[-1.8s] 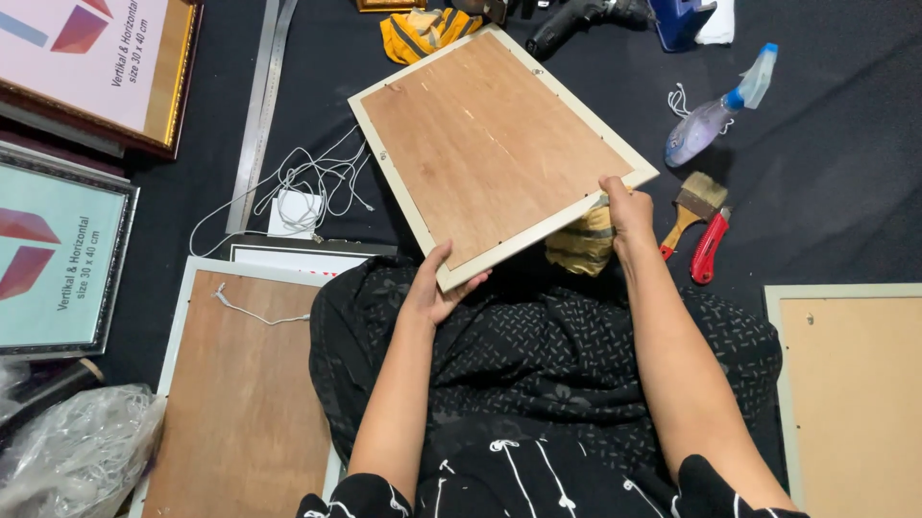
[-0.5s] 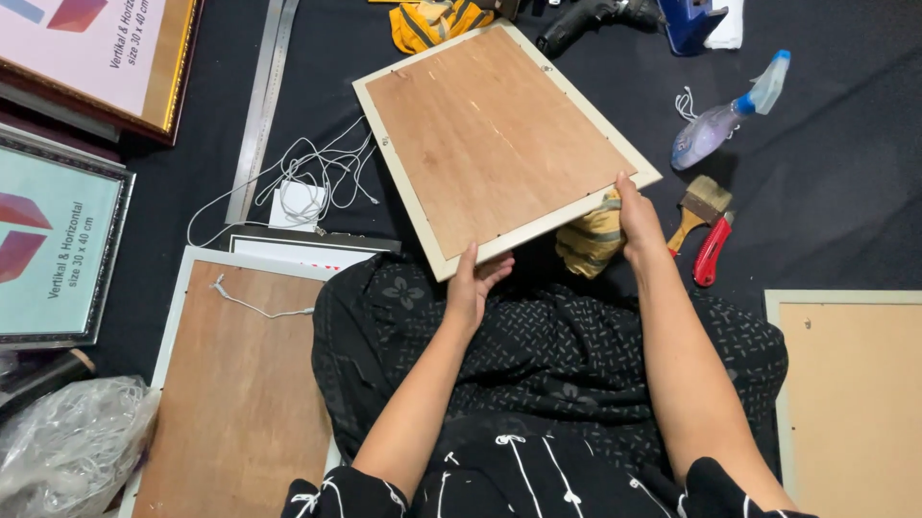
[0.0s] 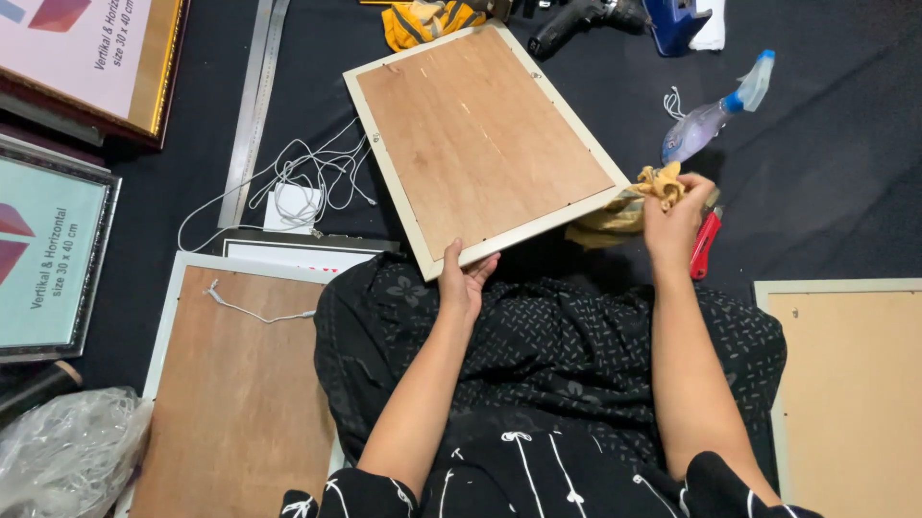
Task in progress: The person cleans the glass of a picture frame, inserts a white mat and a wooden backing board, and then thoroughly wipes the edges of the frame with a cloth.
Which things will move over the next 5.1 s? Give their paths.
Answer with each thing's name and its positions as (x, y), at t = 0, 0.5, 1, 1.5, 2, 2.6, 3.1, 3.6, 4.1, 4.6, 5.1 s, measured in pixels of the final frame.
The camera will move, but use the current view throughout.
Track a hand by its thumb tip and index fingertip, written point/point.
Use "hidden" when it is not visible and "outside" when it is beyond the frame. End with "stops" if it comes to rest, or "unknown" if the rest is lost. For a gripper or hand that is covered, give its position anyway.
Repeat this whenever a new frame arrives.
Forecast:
yellow striped wiping cloth: (627, 210) (595, 223) (547, 239) (530, 232) (538, 235) (468, 254) (460, 251) (539, 237) (569, 231) (596, 215) (583, 217)
left hand: (459, 237)/(469, 246) (458, 236)/(473, 246) (450, 233)/(473, 244) (446, 234)/(468, 246) (443, 234)/(467, 248) (415, 245)/(458, 228) (408, 241)/(452, 222) (446, 227)/(459, 238) (448, 229)/(455, 243) (443, 226)/(454, 242) (440, 228)/(455, 245)
right hand: (650, 198)/(671, 178) (622, 198)/(618, 184) (563, 225)/(557, 213) (527, 235)/(520, 231) (545, 237)/(535, 223) (474, 267)/(460, 259) (478, 262)/(469, 253) (557, 224)/(549, 213) (596, 209)/(590, 200) (616, 205)/(612, 189) (599, 217)/(597, 199)

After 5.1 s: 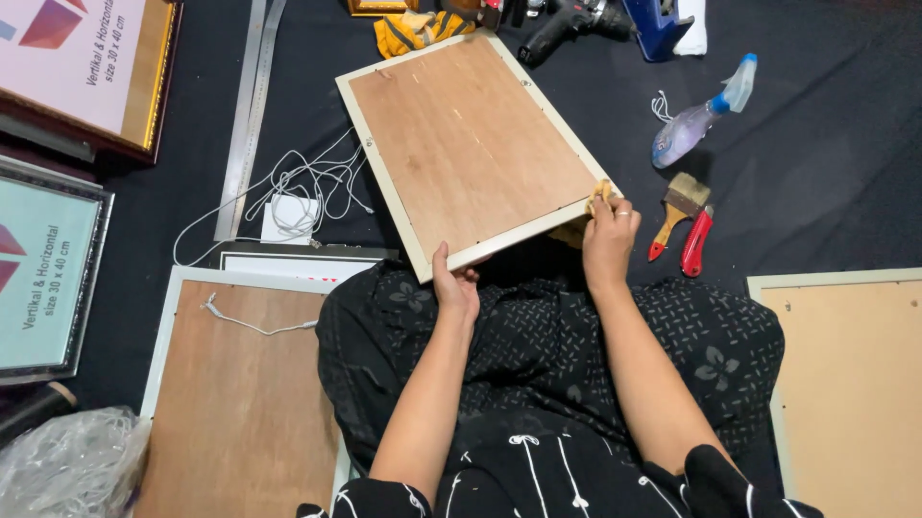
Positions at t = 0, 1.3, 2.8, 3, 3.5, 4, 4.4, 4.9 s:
cream picture frame with wooden backing: (473, 150) (475, 145) (469, 151) (471, 150) (461, 156) (446, 161) (427, 168) (430, 202)
yellow striped wiping cloth: (582, 219) (550, 235) (547, 243) (631, 213) (561, 261) (558, 270) (550, 274) (564, 255)
left hand: (443, 234)/(457, 251) (423, 242)/(459, 245) (419, 242)/(458, 243) (413, 242)/(455, 242) (460, 231)/(456, 249) (495, 232)/(484, 238) (444, 240)/(429, 234) (427, 277)/(415, 269)
right hand: (597, 218)/(595, 201) (575, 219)/(568, 210) (580, 227)/(567, 216) (642, 186)/(632, 182) (562, 205)/(569, 216) (543, 228)/(552, 236) (524, 230)/(522, 249) (574, 187)/(545, 216)

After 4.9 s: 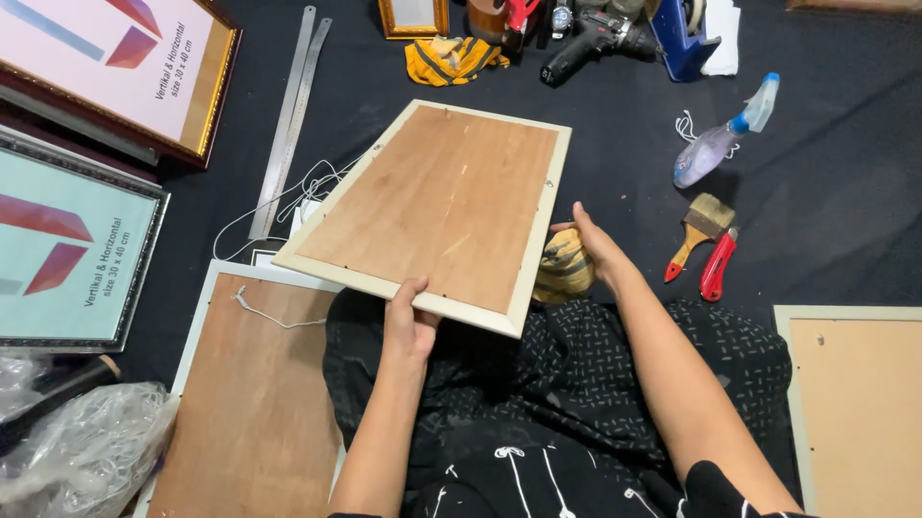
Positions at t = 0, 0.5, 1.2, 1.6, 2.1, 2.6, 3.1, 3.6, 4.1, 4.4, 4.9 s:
cream picture frame with wooden backing: (436, 209) (534, 215) (549, 173) (546, 166) (549, 169) (535, 167) (524, 166) stops
yellow striped wiping cloth: (563, 266) (618, 271) (592, 255) (581, 253) (579, 257) (580, 265) (503, 252) (490, 264) (466, 262) (517, 259) (529, 258)
left hand: (428, 280)/(420, 272) (469, 268)/(466, 257) (457, 206)/(453, 199) (434, 198)/(431, 200) (461, 237)/(444, 218) (453, 235)/(438, 215) (452, 230)/(436, 212) (448, 232)/(446, 224) (439, 224)/(455, 222) (434, 222)/(449, 217) (432, 223)/(446, 218)
right hand: (574, 200)/(548, 228) (644, 198)/(629, 213) (624, 190)/(611, 207) (617, 190)/(603, 203) (619, 195)/(605, 203) (599, 221)/(592, 225) (492, 266)/(485, 256) (462, 275)/(450, 265) (451, 276)/(439, 267) (538, 254)/(528, 240) (557, 247)/(547, 234)

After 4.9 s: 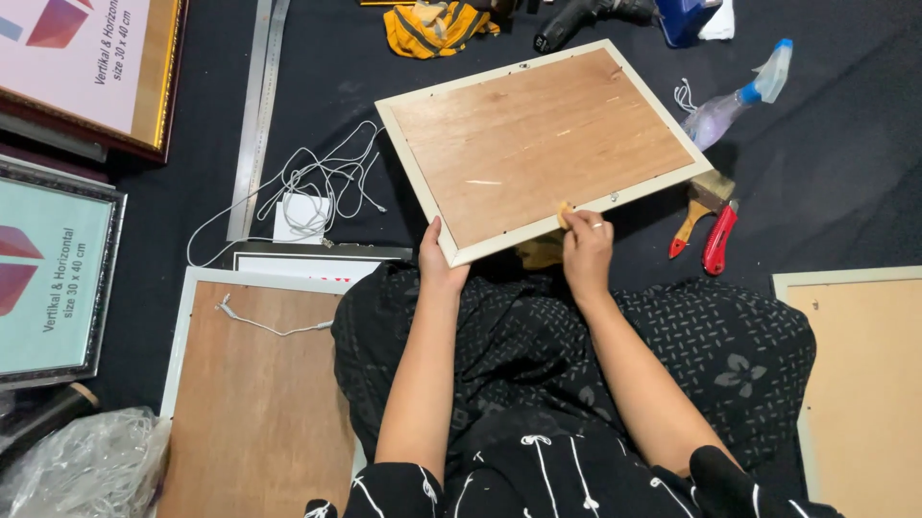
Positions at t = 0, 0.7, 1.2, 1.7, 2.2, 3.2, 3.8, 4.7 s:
yellow striped wiping cloth: (545, 245) (579, 232) (573, 232) (605, 218) (606, 214) (648, 204) (637, 206) (557, 217)
right hand: (572, 232)/(563, 219) (603, 207)/(599, 189) (593, 216)/(584, 203) (629, 192)/(622, 178) (633, 191)/(627, 180) (700, 160)/(700, 151) (663, 175)/(666, 171) (564, 219)/(560, 211)

